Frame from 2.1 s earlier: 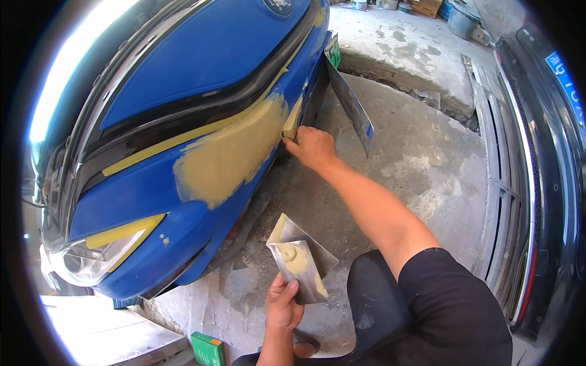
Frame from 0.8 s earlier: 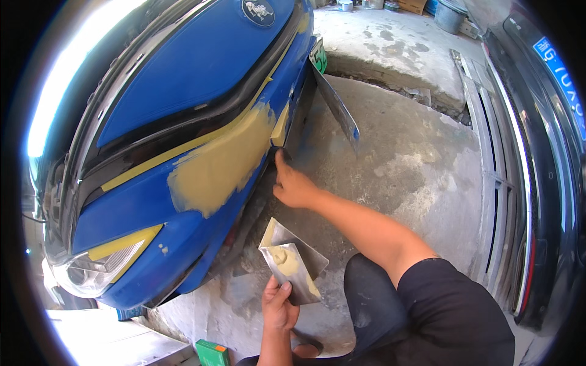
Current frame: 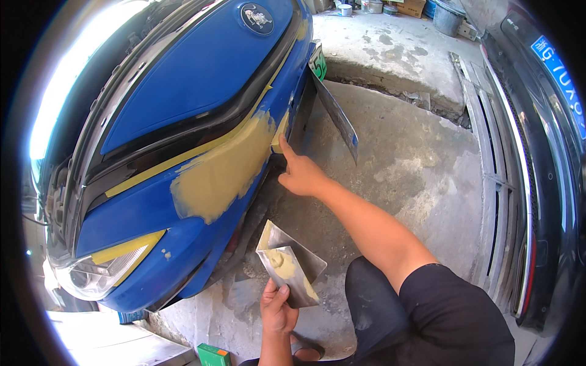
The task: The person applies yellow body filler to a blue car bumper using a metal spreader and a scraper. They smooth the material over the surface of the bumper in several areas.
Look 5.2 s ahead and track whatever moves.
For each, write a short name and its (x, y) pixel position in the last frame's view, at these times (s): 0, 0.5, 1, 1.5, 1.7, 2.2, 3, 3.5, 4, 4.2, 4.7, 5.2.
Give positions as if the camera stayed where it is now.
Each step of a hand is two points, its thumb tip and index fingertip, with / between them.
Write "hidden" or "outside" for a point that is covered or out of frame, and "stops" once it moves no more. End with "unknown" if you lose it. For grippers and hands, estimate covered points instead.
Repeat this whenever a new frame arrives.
metal spreader with yellow filler blob: (287, 276) (282, 279) (258, 302) (184, 319) (182, 312) (193, 311) (186, 343) (176, 328) (119, 283) (123, 281) stops
small dark metal scraper: (296, 250) (288, 252) (253, 266) (255, 304) (240, 303) (205, 322) (208, 331) (196, 330) (194, 261) (192, 252) (188, 252) (188, 256)
left hand: (288, 288)/(283, 267) (281, 293)/(278, 269) (256, 316)/(246, 292) (203, 335)/(177, 320) (197, 334)/(177, 311) (201, 330)/(194, 313) (184, 350)/(178, 330) (177, 339)/(171, 320) (120, 291)/(114, 279) stops
right hand: (286, 175)/(287, 136) (287, 179)/(276, 157) (262, 262)/(254, 252) (260, 301)/(247, 283) (243, 299)/(236, 282) (207, 322)/(199, 299) (226, 347)/(204, 334) (214, 347)/(193, 339) (205, 280)/(192, 257) (201, 271)/(189, 248) (200, 273)/(184, 254) (197, 274)/(183, 255)

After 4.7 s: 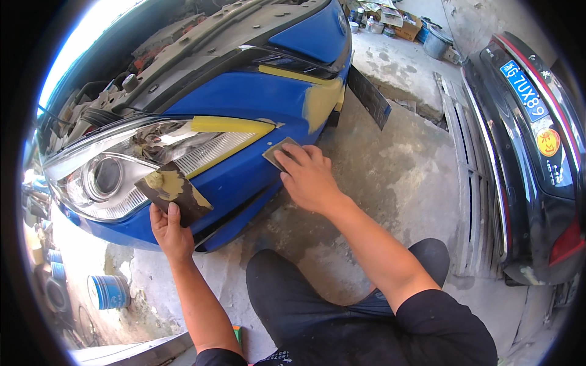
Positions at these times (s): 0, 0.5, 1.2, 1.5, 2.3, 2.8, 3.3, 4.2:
metal spreader with yellow filler blob: (174, 194) (175, 194) (175, 194) (175, 195) (198, 200) (215, 204) (179, 200) (183, 197)
small dark metal scraper: (284, 156) (281, 160) (283, 156) (290, 166) (276, 150) (256, 204) (287, 161) (271, 159)
right hand: (287, 179)/(279, 157) (283, 180)/(276, 159) (285, 178)/(278, 155) (291, 185)/(285, 163) (286, 162)/(277, 146) (274, 233)/(256, 202) (292, 177)/(287, 152) (270, 175)/(271, 153)

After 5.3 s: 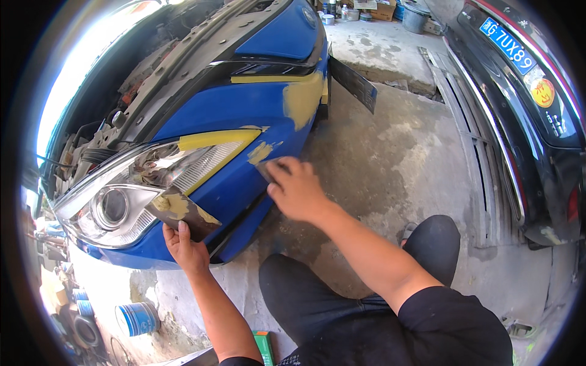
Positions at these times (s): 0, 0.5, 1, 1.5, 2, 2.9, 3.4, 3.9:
metal spreader with yellow filler blob: (183, 214) (196, 218) (209, 222) (203, 247) (176, 256) (163, 244) (165, 247) (171, 241)
small dark metal scraper: (271, 172) (295, 149) (265, 214) (258, 231) (254, 217) (230, 209) (240, 204) (243, 197)
right hand: (274, 188)/(273, 165) (292, 160)/(295, 142) (275, 235)/(259, 213) (272, 254)/(258, 238) (265, 239)/(251, 219) (234, 230)/(221, 210) (248, 225)/(233, 205) (247, 217)/(235, 196)

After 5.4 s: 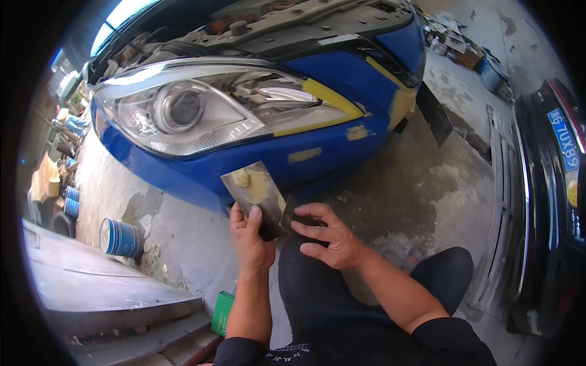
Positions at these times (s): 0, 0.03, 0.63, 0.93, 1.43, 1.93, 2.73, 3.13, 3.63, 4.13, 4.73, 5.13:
metal spreader with yellow filler blob: (257, 199) (262, 196) (218, 174) (217, 176) (245, 186) (280, 189) (365, 217) (374, 213) stops
small dark metal scraper: (300, 218) (307, 215) (301, 173) (308, 179) (320, 190) (345, 188) (391, 106) (380, 99) (377, 99) (371, 94) (378, 92) (380, 98)
left hand: (259, 206)/(254, 190) (261, 205)/(255, 190) (214, 182)/(209, 165) (212, 184)/(207, 164) (240, 195)/(235, 178) (281, 202)/(271, 182) (361, 223)/(361, 213) (370, 219)/(368, 209) stops
right hand: (308, 246)/(298, 224) (311, 245)/(302, 224) (286, 191)/(301, 162) (297, 195)/(312, 166) (313, 211)/(315, 182) (352, 217)/(345, 197) (404, 125)/(389, 112) (394, 117)/(380, 108) (391, 116)/(378, 107) (387, 112)/(373, 103) (392, 111)/(378, 101) (392, 116)/(382, 107)

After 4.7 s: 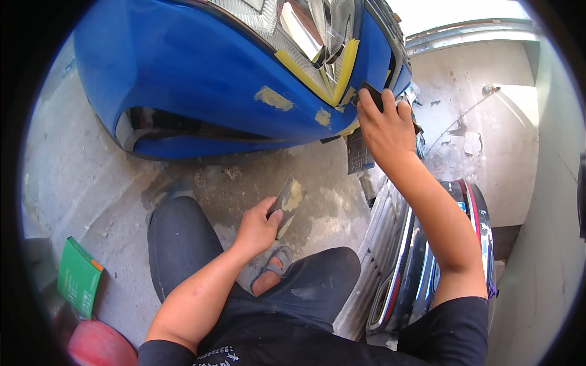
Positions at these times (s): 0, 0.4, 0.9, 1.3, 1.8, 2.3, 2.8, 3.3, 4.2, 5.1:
metal spreader with yellow filler blob: (286, 207) (286, 208) (284, 210) (290, 178) (275, 179) (274, 179) (276, 181) (275, 176) (273, 167) (275, 165)
small dark metal scraper: (372, 98) (365, 103) (365, 116) (327, 206) (371, 108) (355, 125) (357, 125) (355, 128) (322, 202) (323, 184)
left hand: (279, 212)/(280, 201) (279, 213)/(280, 201) (277, 214)/(280, 204) (287, 185)/(287, 169) (271, 185)/(270, 171) stops
right hand: (370, 121)/(364, 104) (363, 125)/(360, 111) (362, 133)/(357, 117) (323, 234)/(321, 201) (363, 126)/(364, 105) (352, 139)/(347, 119) (351, 139)/(351, 118) (343, 140)/(347, 119) (317, 216)/(314, 188) (316, 202)/(321, 177)

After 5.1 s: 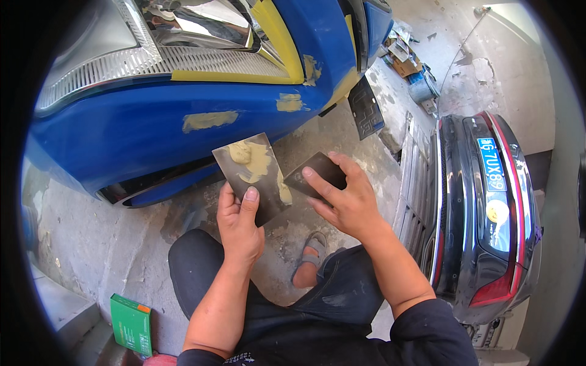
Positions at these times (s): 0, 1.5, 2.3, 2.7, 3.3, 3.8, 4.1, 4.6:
metal spreader with yellow filler blob: (253, 178) hidden (261, 187) stops
small dark metal scraper: (316, 178) (335, 94) (339, 93) (340, 95) (343, 90) (340, 100) (332, 95) (333, 94)
right hand: (317, 198)/(309, 174) (349, 107)/(337, 84) (352, 104)/(337, 85) (353, 107)/(339, 88) (354, 101)/(343, 81) (351, 109)/(355, 84) (345, 104)/(345, 81) (342, 102)/(346, 86)

